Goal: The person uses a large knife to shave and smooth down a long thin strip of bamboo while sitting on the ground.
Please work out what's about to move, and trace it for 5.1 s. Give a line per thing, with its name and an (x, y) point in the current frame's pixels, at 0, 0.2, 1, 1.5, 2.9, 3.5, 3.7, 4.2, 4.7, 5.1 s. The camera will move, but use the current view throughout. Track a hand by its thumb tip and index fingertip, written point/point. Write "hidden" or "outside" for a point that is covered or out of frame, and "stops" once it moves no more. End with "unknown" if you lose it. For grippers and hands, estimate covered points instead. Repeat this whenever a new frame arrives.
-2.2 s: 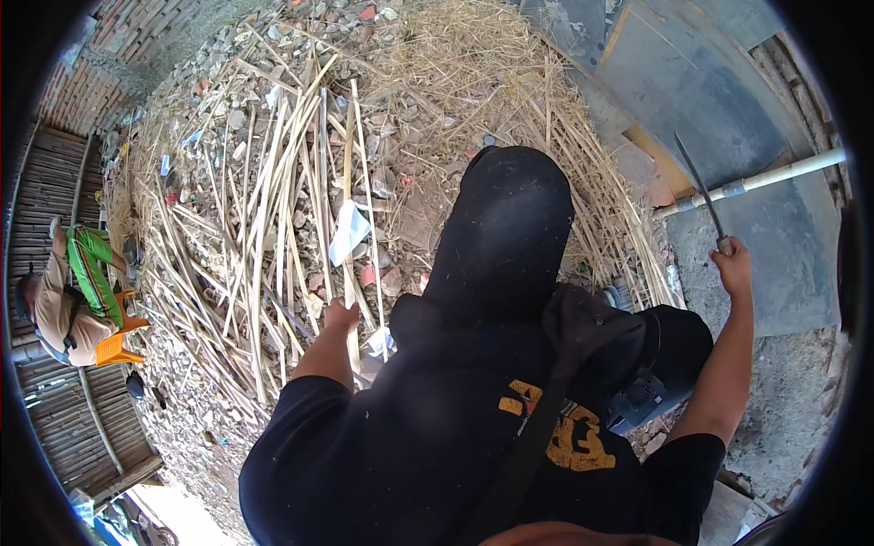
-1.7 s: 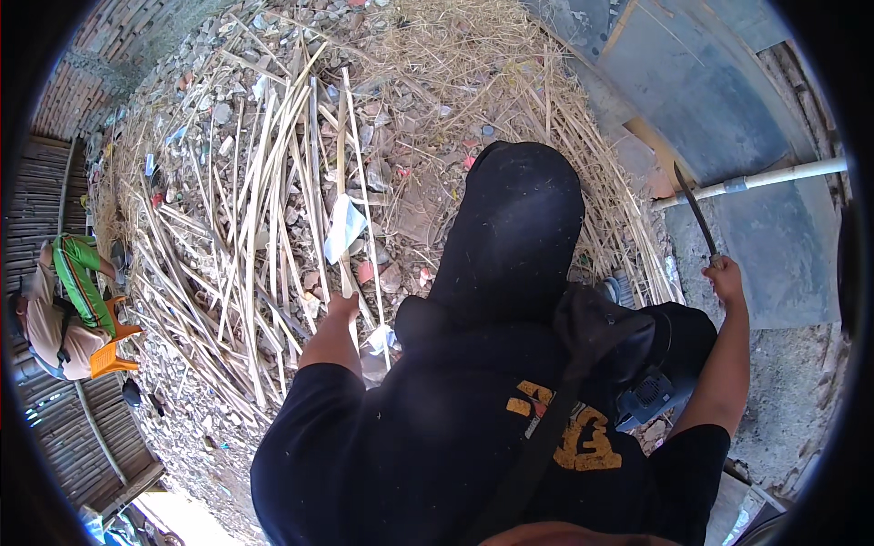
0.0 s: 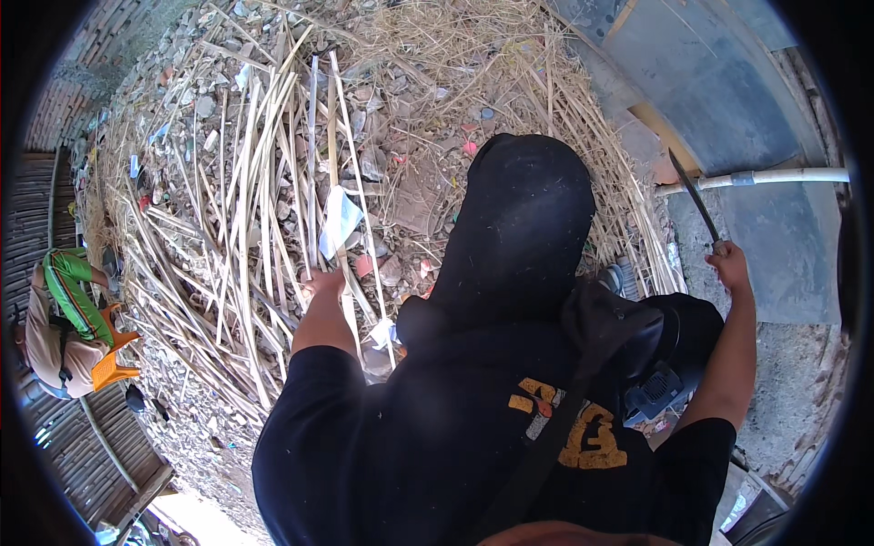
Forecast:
long thin bamboo strip: (313, 164) (313, 164) (311, 165) (313, 161) (312, 165) (308, 166) (307, 165) (297, 168) (198, 149) (267, 94)
left hand: (340, 269)/(307, 269) (343, 269)/(317, 268) (331, 263)/(317, 263) (340, 262)/(311, 257) (330, 257)/(316, 257) (323, 260)/(319, 261) (324, 255)/(314, 258) (319, 264)/(304, 266) (261, 251)/(251, 252) (262, 210)/(242, 216)

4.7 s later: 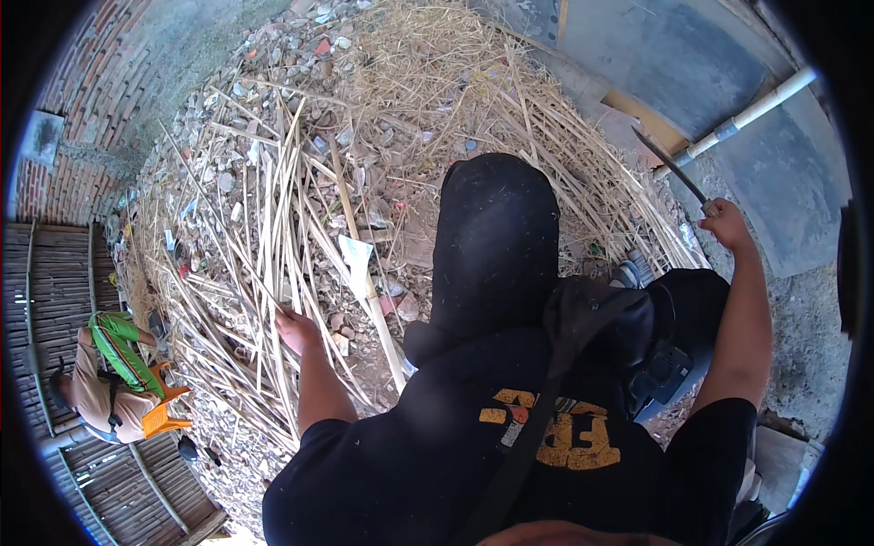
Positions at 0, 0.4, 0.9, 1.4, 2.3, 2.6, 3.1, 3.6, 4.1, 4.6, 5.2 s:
large knife with wooden handle: (675, 169) (672, 165) (666, 146) (660, 83) (575, 129) (560, 147) (574, 110) (573, 99) (552, 134) (567, 138) (633, 91)
long thin bamboo strip: (218, 225) (269, 170) (223, 77) (470, 48) (561, 135) (559, 141) (561, 145) (561, 137) (555, 128) (565, 140) (564, 150)
left hand: (288, 306)/(280, 308) (280, 270)/(266, 277) (291, 256)/(295, 251) (407, 238)/(414, 245) (444, 271)/(430, 281) (447, 273)/(428, 285) (449, 269)/(428, 279) (446, 267)/(426, 279) (439, 272)/(422, 285) (442, 278)/(425, 278) (442, 278)/(422, 278)
right hand: (701, 226)/(707, 213) (697, 224)/(704, 206) (690, 207)/(697, 190) (701, 169)/(707, 152) (653, 176)/(654, 160) (643, 182)/(640, 165) (645, 166)/(641, 150) (645, 164)/(642, 146) (642, 166)/(637, 150) (654, 173)/(645, 147) (673, 156)/(674, 138)

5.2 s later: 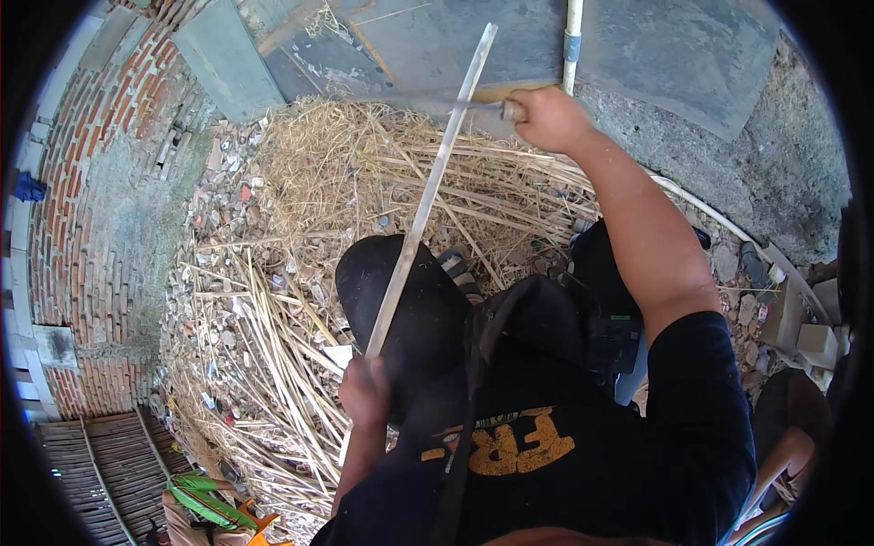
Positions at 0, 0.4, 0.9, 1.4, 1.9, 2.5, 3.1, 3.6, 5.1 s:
large knife with wooden handle: (444, 102) (423, 94) (402, 187) (396, 202) (410, 143) (397, 187) (429, 114) (412, 149) (431, 95)
long thin bamboo strip: (429, 194) (449, 209) (400, 190) (416, 212) (420, 202) (409, 202) (418, 198) (433, 206) (420, 199)
left hand: (377, 357)/(367, 362) (377, 364)/(370, 365) (365, 361)/(376, 373) stops
right hand: (520, 128)/(513, 109) (519, 123)/(511, 104) (502, 177)/(489, 162) (499, 181)/(486, 166) (504, 157)/(486, 136) (503, 162)/(485, 147) (520, 132)/(501, 108) (509, 153)/(493, 134) (523, 128)/(508, 110)

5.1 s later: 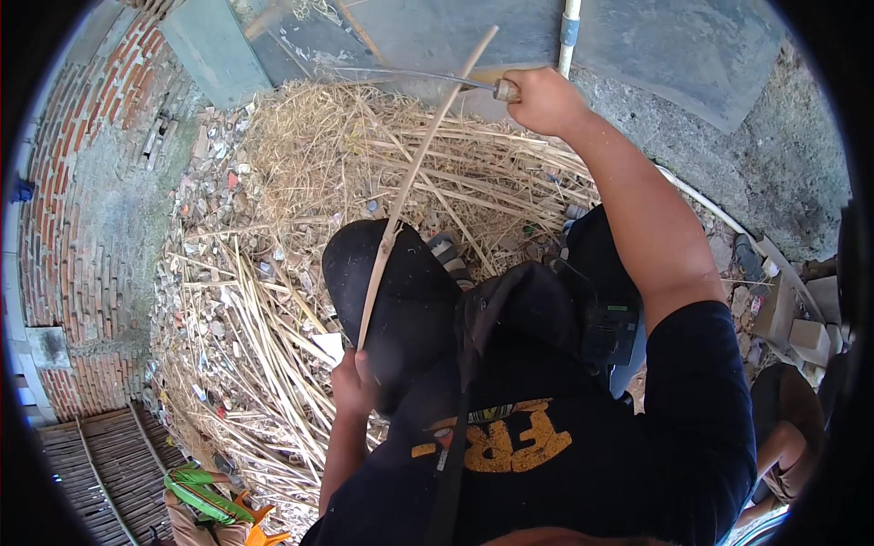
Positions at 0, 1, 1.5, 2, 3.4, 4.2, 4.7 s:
large knife with wooden handle: (421, 75) (385, 148) (389, 167) (395, 157) (455, 22) (451, 34) (433, 73)
long thin bamboo strip: (408, 183) (399, 180) (406, 178) (412, 180) (401, 159) stops
right hand: (517, 109)/(501, 91) (492, 137)/(473, 123) (498, 137)/(483, 124) (496, 138)/(474, 120) (515, 103)/(520, 95) (514, 121)/(518, 112) (513, 141)/(519, 135)

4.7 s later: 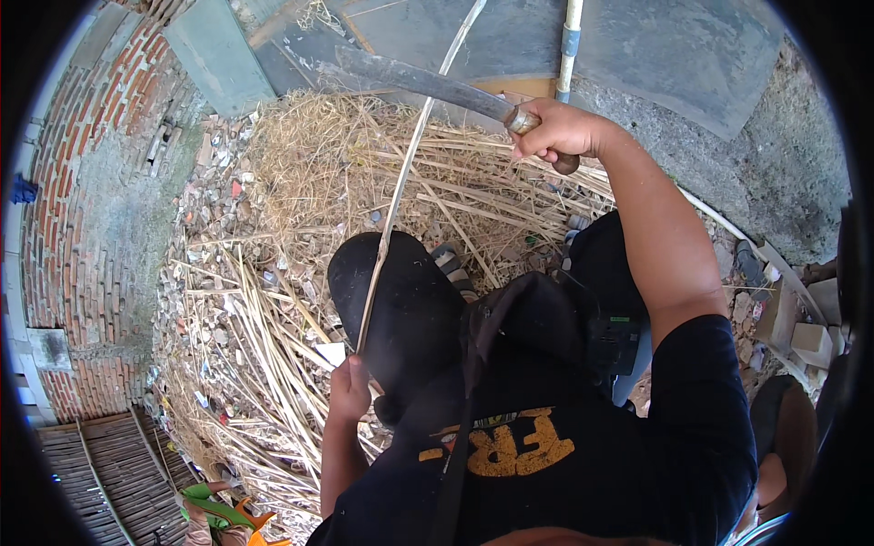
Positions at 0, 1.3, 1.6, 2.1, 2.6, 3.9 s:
large knife with wooden handle: (437, 86) (482, 33) (426, 141) (424, 45) (478, 21) (372, 59)
long thin bamboo strip: (404, 172) (403, 198) (396, 191) (400, 181) (429, 166) (430, 174)
left hand: (354, 354)/(369, 377) (337, 379)/(348, 401) (341, 375)/(352, 394) (341, 372)/(354, 395) (353, 368)/(365, 393) (359, 358)/(364, 371)
right hand: (516, 155)/(522, 149) (553, 88)/(554, 73) (523, 144)/(520, 126) (481, 129)/(488, 116) (473, 120)/(479, 107) (478, 128)/(474, 111)

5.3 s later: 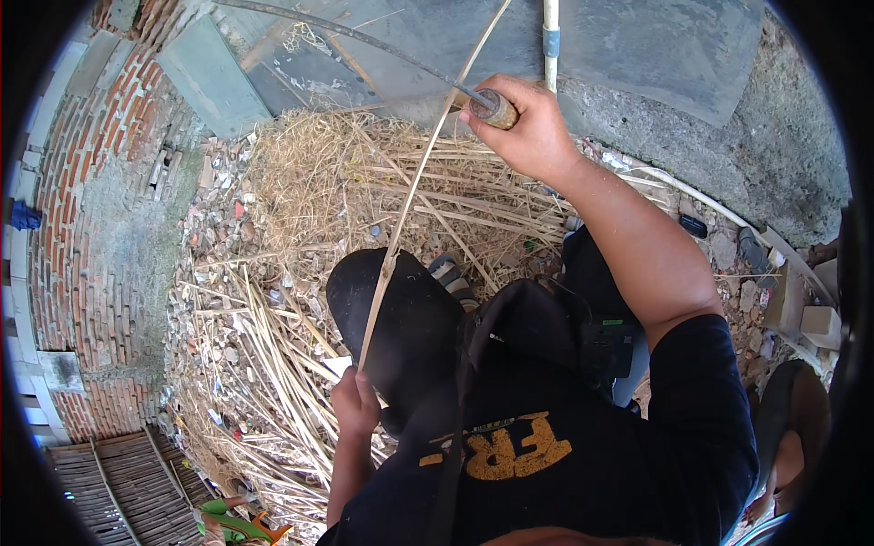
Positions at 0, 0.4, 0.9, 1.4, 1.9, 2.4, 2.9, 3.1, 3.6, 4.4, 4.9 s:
large knife with wooden handle: (376, 42) (381, 42) (391, 42) (403, 45) (348, 87) (347, 240) (371, 201) (373, 206) (380, 203) (366, 205) (388, 167)
long thin bamboo strip: (417, 180) (419, 182) (411, 183) (416, 184) (420, 182) (338, 177) (375, 184) (394, 198) (408, 222) (398, 207) (415, 222)
left hand: (362, 370)/(364, 384) (364, 370)/(366, 383) (362, 370)/(364, 383) (362, 370)/(364, 383) (363, 369)/(372, 378) (333, 360)/(349, 383) (357, 374)/(373, 385) (366, 374)/(376, 385) (374, 373)/(371, 384) (368, 367)/(372, 386) (366, 365)/(364, 384)
right hand: (466, 117)/(473, 98) (465, 119)/(471, 98) (464, 121)/(470, 98) (463, 123)/(470, 101) (456, 142)/(456, 117) (454, 204)/(437, 183) (469, 185)/(460, 167) (470, 188)/(463, 175) (470, 192)/(460, 186) (459, 192)/(452, 186) (482, 163)/(468, 149)

